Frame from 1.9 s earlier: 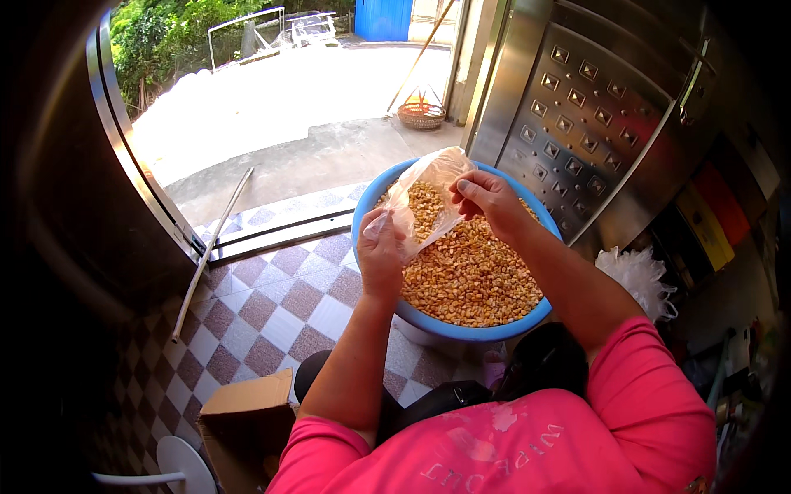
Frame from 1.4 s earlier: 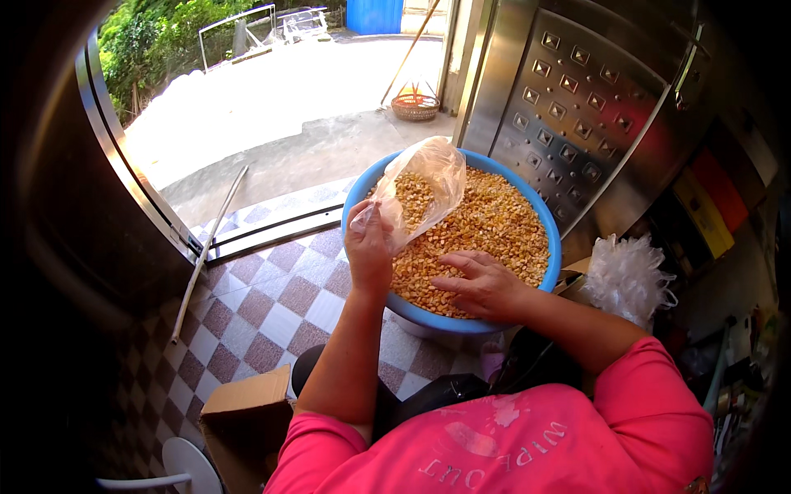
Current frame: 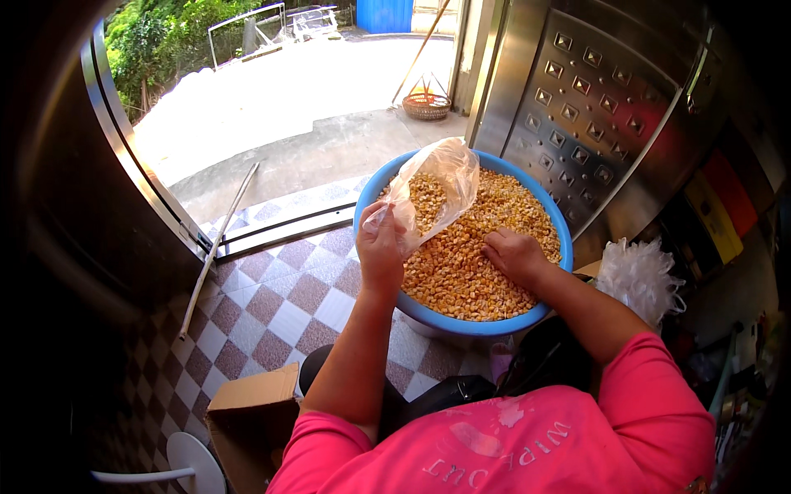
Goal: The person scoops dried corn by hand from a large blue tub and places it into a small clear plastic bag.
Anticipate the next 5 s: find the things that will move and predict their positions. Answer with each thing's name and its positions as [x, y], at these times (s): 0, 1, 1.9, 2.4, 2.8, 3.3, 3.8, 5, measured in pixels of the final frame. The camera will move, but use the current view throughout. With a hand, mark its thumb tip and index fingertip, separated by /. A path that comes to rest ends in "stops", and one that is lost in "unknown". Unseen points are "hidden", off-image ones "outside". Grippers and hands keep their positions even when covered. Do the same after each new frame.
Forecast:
left hand: [388, 210]/[389, 203] [391, 210]/[394, 204] [387, 210]/[387, 203] [387, 210]/[390, 204] [408, 218]/[408, 208] [450, 243]/[453, 228] [426, 223]/[435, 216] [428, 254]/[427, 232]
right hand: [488, 251]/[493, 247] [418, 151]/[409, 157] [503, 244]/[512, 238] [499, 263]/[494, 253] [464, 199]/[455, 196] [486, 219]/[484, 217] [504, 268]/[503, 262] [482, 265]/[482, 248]

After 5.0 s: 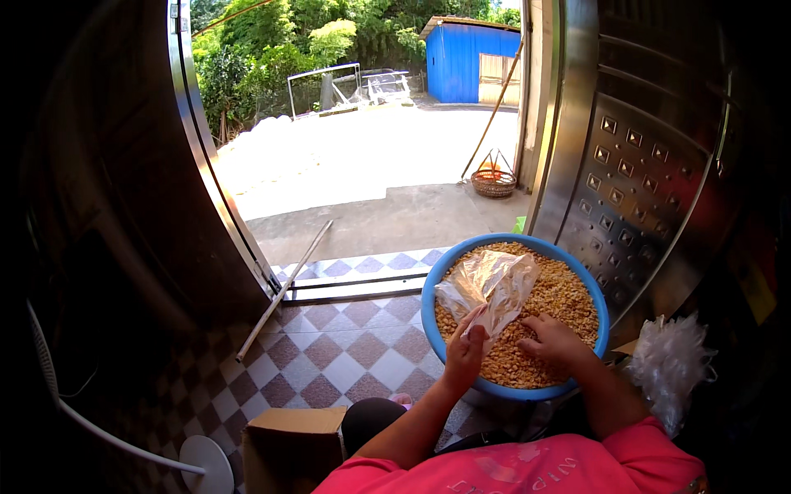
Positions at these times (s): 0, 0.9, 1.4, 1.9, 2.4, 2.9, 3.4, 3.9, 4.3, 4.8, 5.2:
small clear plastic bag: [489, 284] [481, 283] [469, 287] [478, 286] [485, 286] [482, 283] [474, 286] [485, 288] [484, 288] [482, 287] [473, 287]
left hand: [481, 327]/[482, 309] [486, 326]/[487, 304] [481, 323]/[480, 298] [447, 315]/[459, 298] [453, 320]/[474, 318] [467, 318]/[486, 320] [468, 320]/[487, 320] [464, 317]/[483, 319] [464, 319]/[481, 320] [467, 318]/[484, 318] [470, 318]/[484, 318]
right hand: [527, 340]/[529, 325] [512, 288]/[502, 288] [475, 260]/[466, 260] [524, 320]/[523, 318] [526, 346]/[527, 335] [521, 286]/[511, 283] [492, 270]/[484, 262] [546, 298]/[543, 294] [536, 321]/[538, 309] [536, 294]/[526, 296] [497, 265]/[485, 269]

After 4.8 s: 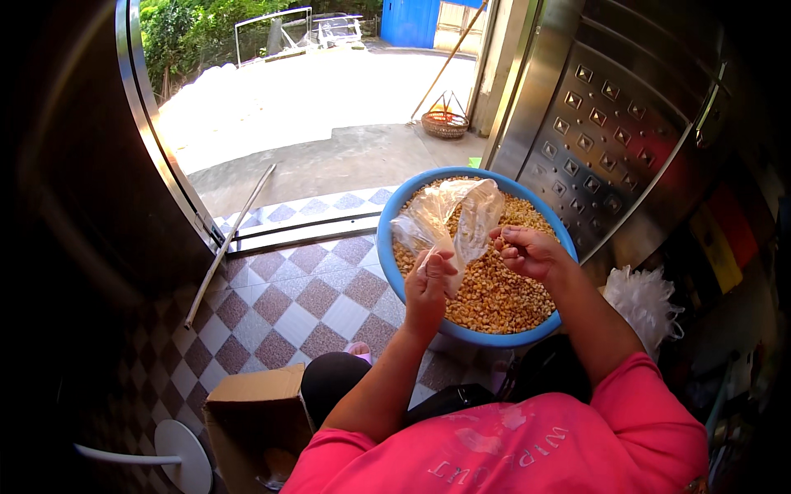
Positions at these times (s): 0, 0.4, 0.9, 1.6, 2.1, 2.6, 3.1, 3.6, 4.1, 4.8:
right hand: [504, 233]/[493, 234] [462, 199]/[447, 203] [481, 214]/[472, 214] [495, 276]/[494, 265] [489, 223]/[483, 226] [455, 188]/[444, 186] [465, 209]/[458, 204] [487, 249]/[477, 226] [503, 223]/[507, 216] [490, 263]/[495, 261]

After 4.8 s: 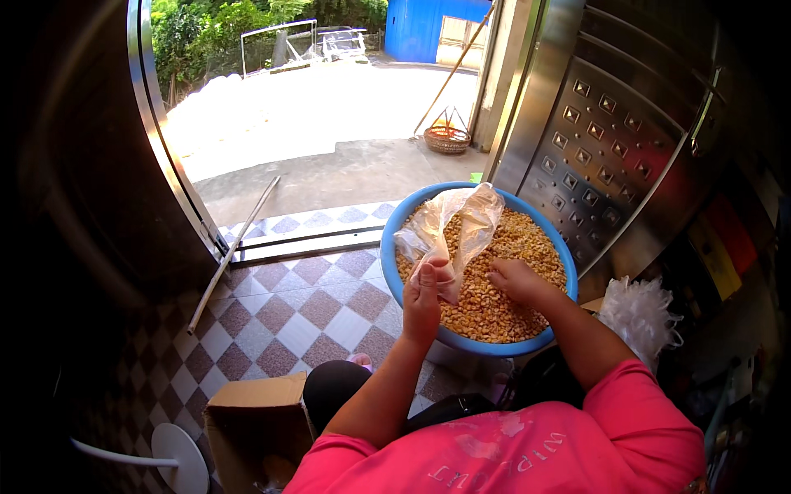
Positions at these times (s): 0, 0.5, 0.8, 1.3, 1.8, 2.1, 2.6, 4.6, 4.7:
small clear plastic bag: [451, 227] [444, 231] [440, 232] [443, 234] [454, 235] [455, 233] [449, 233] [496, 232] [499, 229]
left hand: [425, 266]/[445, 264] [432, 268]/[450, 266] [433, 269]/[443, 252] [428, 268]/[442, 254] [424, 269]/[437, 252] [426, 267]/[437, 251] [430, 267]/[440, 252] [450, 161]/[469, 179] [453, 157]/[472, 176]
right hand: [489, 276]/[494, 274] [482, 216]/[475, 225] [463, 208]/[450, 216] [476, 217]/[467, 222] [486, 298]/[486, 274] [485, 294]/[481, 282] [499, 238]/[489, 237] [537, 178]/[538, 157] [540, 175]/[541, 154]

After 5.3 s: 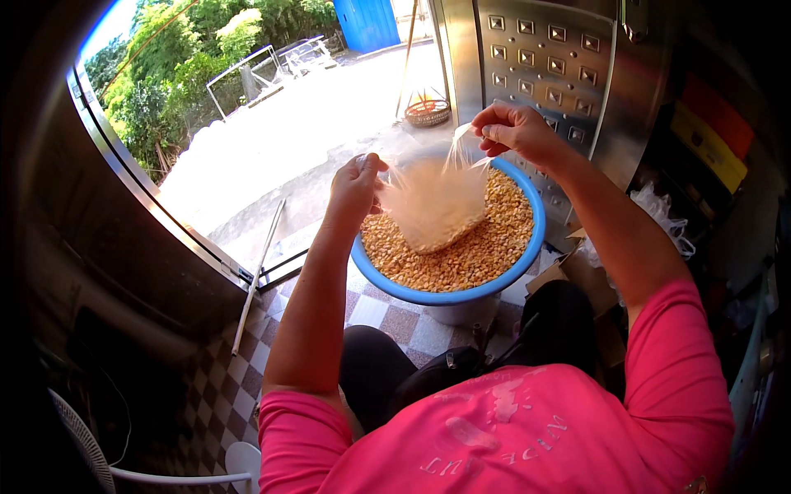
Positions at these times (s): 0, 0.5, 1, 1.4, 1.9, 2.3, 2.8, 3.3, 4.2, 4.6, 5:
small clear plastic bag: [438, 204] [430, 211] [436, 222] [435, 209] [443, 203] [445, 202] [448, 203] [443, 197] [447, 214] [450, 225] [444, 225]
left hand: [373, 153]/[386, 170] [368, 226]/[364, 228] [374, 259]/[380, 256] [360, 201]/[364, 206] [382, 143]/[384, 153] [360, 172]/[374, 164] [405, 165]/[409, 172] [367, 151]/[362, 167] [449, 185]/[421, 142] [442, 174]/[452, 186] [419, 171]/[441, 179]
right hand: [484, 132]/[474, 126] [483, 147]/[485, 149] [469, 183]/[477, 175] [477, 126]/[475, 132] [479, 116]/[474, 119] [489, 122]/[485, 127] [492, 130]/[488, 135] [492, 110]/[490, 114] [447, 143]/[449, 139] [435, 164]/[428, 165] [470, 190]/[461, 186]

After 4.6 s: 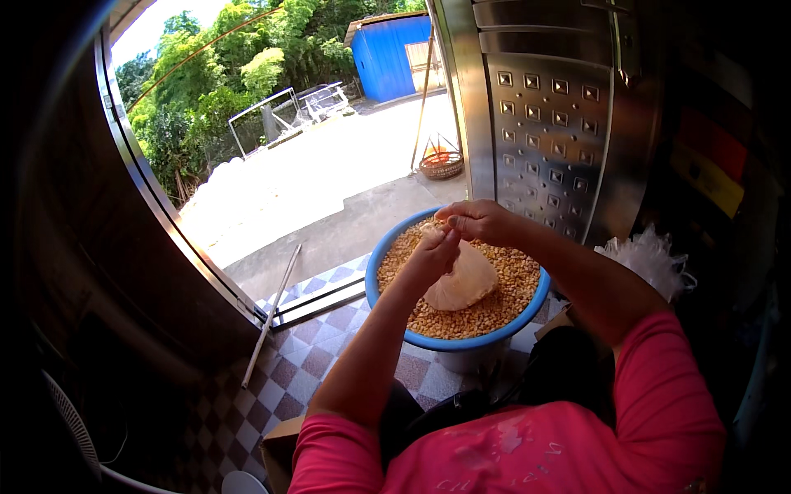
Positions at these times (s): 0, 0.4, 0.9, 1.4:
left hand: [454, 230]/[462, 241] [433, 227]/[453, 234] [445, 258]/[449, 246] [457, 260]/[461, 255]
right hand: [448, 222]/[441, 222] [478, 245]/[471, 241] [436, 270]/[432, 271] [437, 249]/[433, 248]

